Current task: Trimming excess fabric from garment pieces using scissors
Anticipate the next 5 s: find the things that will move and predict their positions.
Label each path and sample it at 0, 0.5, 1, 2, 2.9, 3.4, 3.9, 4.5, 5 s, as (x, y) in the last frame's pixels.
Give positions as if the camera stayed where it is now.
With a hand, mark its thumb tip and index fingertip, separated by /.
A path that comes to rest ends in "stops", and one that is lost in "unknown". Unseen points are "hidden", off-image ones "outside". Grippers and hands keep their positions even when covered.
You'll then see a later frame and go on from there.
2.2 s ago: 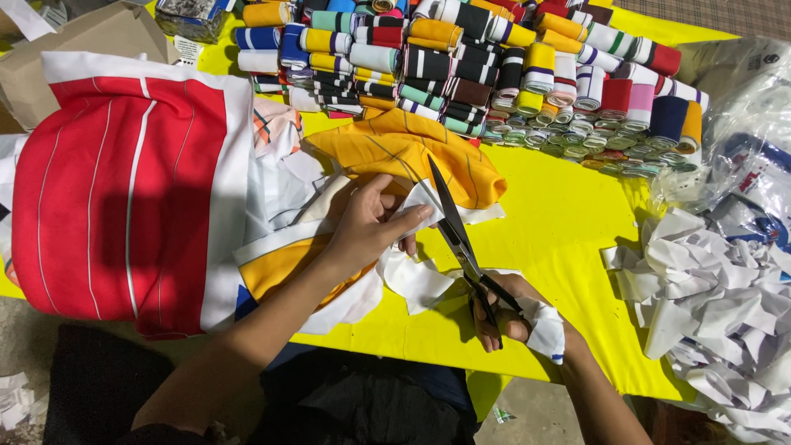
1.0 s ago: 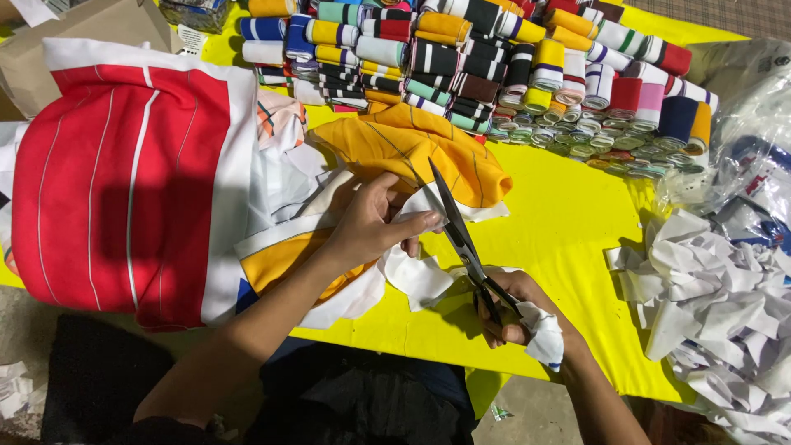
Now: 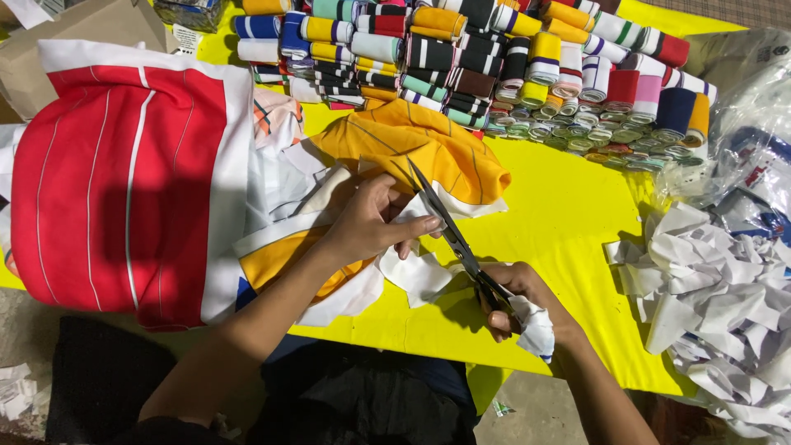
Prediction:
left hand: (444, 224)/(416, 208) (447, 228)/(417, 219) (445, 238)/(419, 250) (432, 189)/(410, 193) (394, 158)/(400, 155) (398, 153)/(402, 159) (415, 191)/(398, 203) (404, 191)/(388, 207) (405, 194)/(390, 205)
right hand: (489, 319)/(492, 318) (486, 317)/(485, 314) (492, 328)/(482, 313) (502, 318)/(491, 308) (508, 326)/(492, 317) (506, 337)/(493, 326) (521, 329)/(495, 320) (502, 325)/(497, 315) (489, 318)/(497, 315)

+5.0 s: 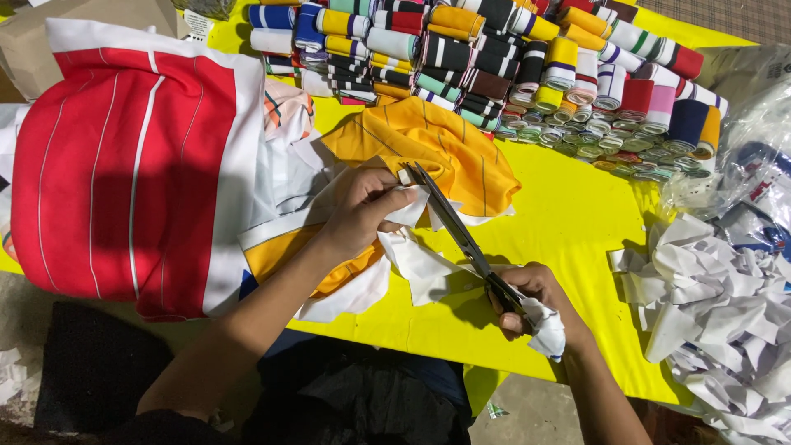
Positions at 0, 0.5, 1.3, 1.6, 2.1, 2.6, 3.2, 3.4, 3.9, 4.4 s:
large black tailor's scissors: (473, 256) (476, 257) (518, 231) (464, 197) (470, 192) (463, 197) stops
yellow pinstriped garment piece: (398, 168) (400, 168) (399, 178) (382, 208) stops
white fabric offcut strip: (419, 263) (421, 264) (424, 267) (432, 270) (442, 284) (479, 274) (527, 261) (558, 288) (543, 306) (625, 316)
left hand: (416, 193)/(400, 203) (418, 195)/(400, 203) (415, 211)/(394, 233) (436, 303)/(429, 242) (428, 253)/(449, 268) (456, 276)/(481, 258) (529, 261)/(568, 247) (539, 300)/(583, 284) (541, 294)/(553, 262) (588, 313)/(597, 311)
right hand: (497, 320)/(502, 318) (496, 318)/(505, 321) (516, 289)/(523, 286) (494, 269)/(504, 243) (500, 259)/(506, 233) (492, 273)/(492, 240) (527, 277)/(528, 259) (586, 298)/(569, 258) (523, 308)/(555, 273) (637, 305)/(655, 310)

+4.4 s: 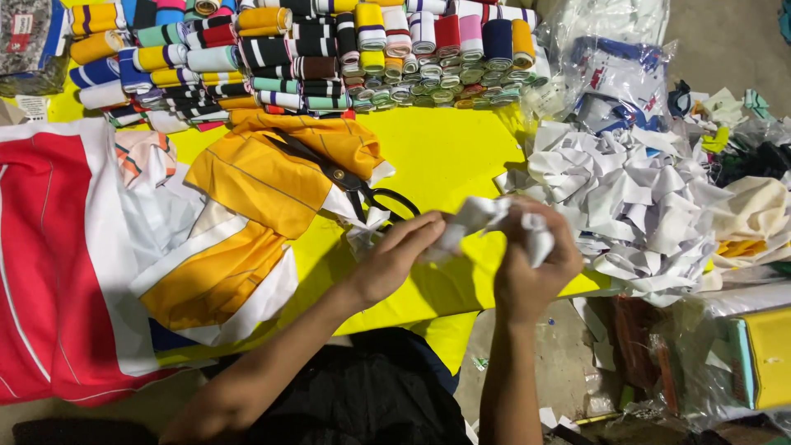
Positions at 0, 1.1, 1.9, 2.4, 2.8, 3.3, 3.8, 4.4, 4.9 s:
white fabric offcut strip: (488, 222) (506, 250) (514, 242) (509, 218) (509, 228) (496, 199) (513, 222) (511, 227) (502, 219)
left hand: (452, 231)/(467, 228) (474, 241)/(479, 264) (470, 232)/(474, 244) (496, 200)/(506, 195) (476, 218)/(498, 225) (475, 187)/(482, 190) (495, 221)/(496, 234) (469, 223)/(487, 210) (484, 204)/(504, 205)
right hand: (505, 211)/(515, 208) (571, 271)/(526, 254) (520, 225)/(507, 231) (523, 244)/(487, 217) (518, 220)/(507, 224) (491, 251)/(464, 232) (526, 203)/(540, 203) (523, 218)/(512, 223) (459, 246)/(489, 209)

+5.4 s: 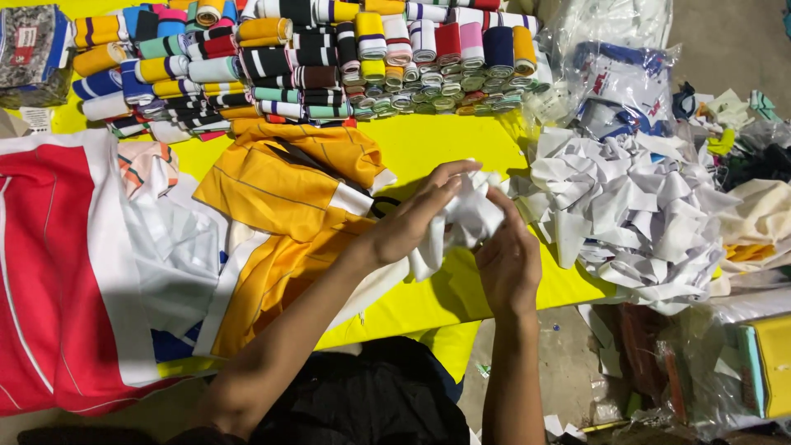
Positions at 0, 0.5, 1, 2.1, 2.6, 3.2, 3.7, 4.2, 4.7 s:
large black tailor's scissors: (342, 182) (342, 182) (342, 182) (363, 198) (367, 200) (352, 188) (348, 147) (381, 134) (405, 176)
yellow pinstriped garment piece: (288, 229) (290, 227) (291, 223) (305, 239) (302, 247) (278, 259) (202, 240) (215, 244) (212, 236)
white fabric offcut strip: (465, 216) (459, 235) (405, 186) stops
left hand: (463, 181)/(488, 168) (410, 254)/(413, 237) (385, 250)/(388, 243) (326, 183)/(311, 172) (323, 204)/(290, 160) (258, 209)/(251, 178) (377, 264)/(359, 211) (332, 256)/(343, 233) (322, 219)/(320, 175)
right hand: (526, 228)/(496, 194) (482, 217)/(488, 222) (460, 208)/(481, 195) (401, 237)/(408, 220) (415, 248)/(415, 221) (421, 232)/(413, 195) (392, 217)/(391, 174) (408, 207)/(412, 174) (403, 266)/(420, 248)

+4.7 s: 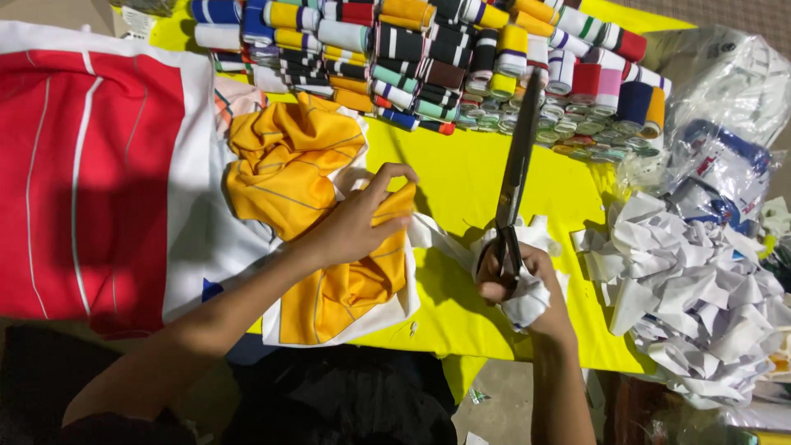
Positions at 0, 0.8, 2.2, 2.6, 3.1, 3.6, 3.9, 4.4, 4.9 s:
large black tailor's scissors: (509, 204) (479, 251) (467, 207) (477, 220) (456, 215) (453, 213) (454, 212) (449, 211) (447, 211)
yellow pinstriped garment piece: (328, 216) (318, 216) (317, 194) (317, 197) (316, 200) stops
left hand: (404, 218)/(416, 174) (399, 201)/(399, 185) (367, 154)/(377, 119) (366, 163)/(380, 123) (377, 186)/(391, 139) (379, 185)/(391, 137) (379, 186)/(391, 136) (379, 186)/(392, 131) (380, 184)/(391, 128)
right hand: (472, 290)/(492, 277) (531, 334)/(517, 319) (538, 269)/(505, 266) (517, 283)/(509, 267) (479, 265)/(497, 267) (477, 262)/(499, 266) (477, 261)/(499, 271) (472, 264)/(493, 271) (469, 260)/(491, 268)

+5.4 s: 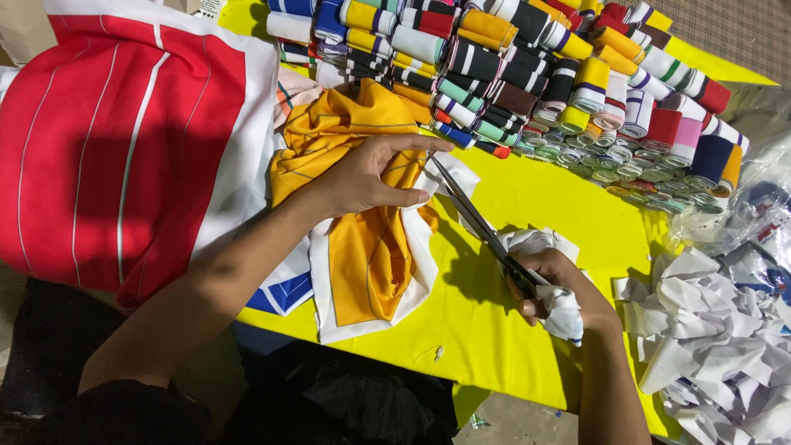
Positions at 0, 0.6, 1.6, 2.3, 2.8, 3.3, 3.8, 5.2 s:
large black tailor's scissors: (493, 242) (491, 242) (485, 240) (477, 239) (475, 237) (474, 238) (480, 241) (494, 230)
left hand: (430, 202)/(450, 145) (426, 192)/(447, 138) (428, 198)/(450, 141) (428, 201)/(450, 144) (427, 204)/(451, 143) (428, 205)/(451, 140) (422, 204)/(450, 137) (420, 176)/(441, 114)
right hand: (513, 304)/(523, 309) (509, 306)/(519, 307) (502, 299)/(522, 310) (491, 296)/(515, 309) (491, 296)/(513, 310) (491, 301)/(511, 310) (503, 298)/(518, 311) (505, 294)/(525, 309)

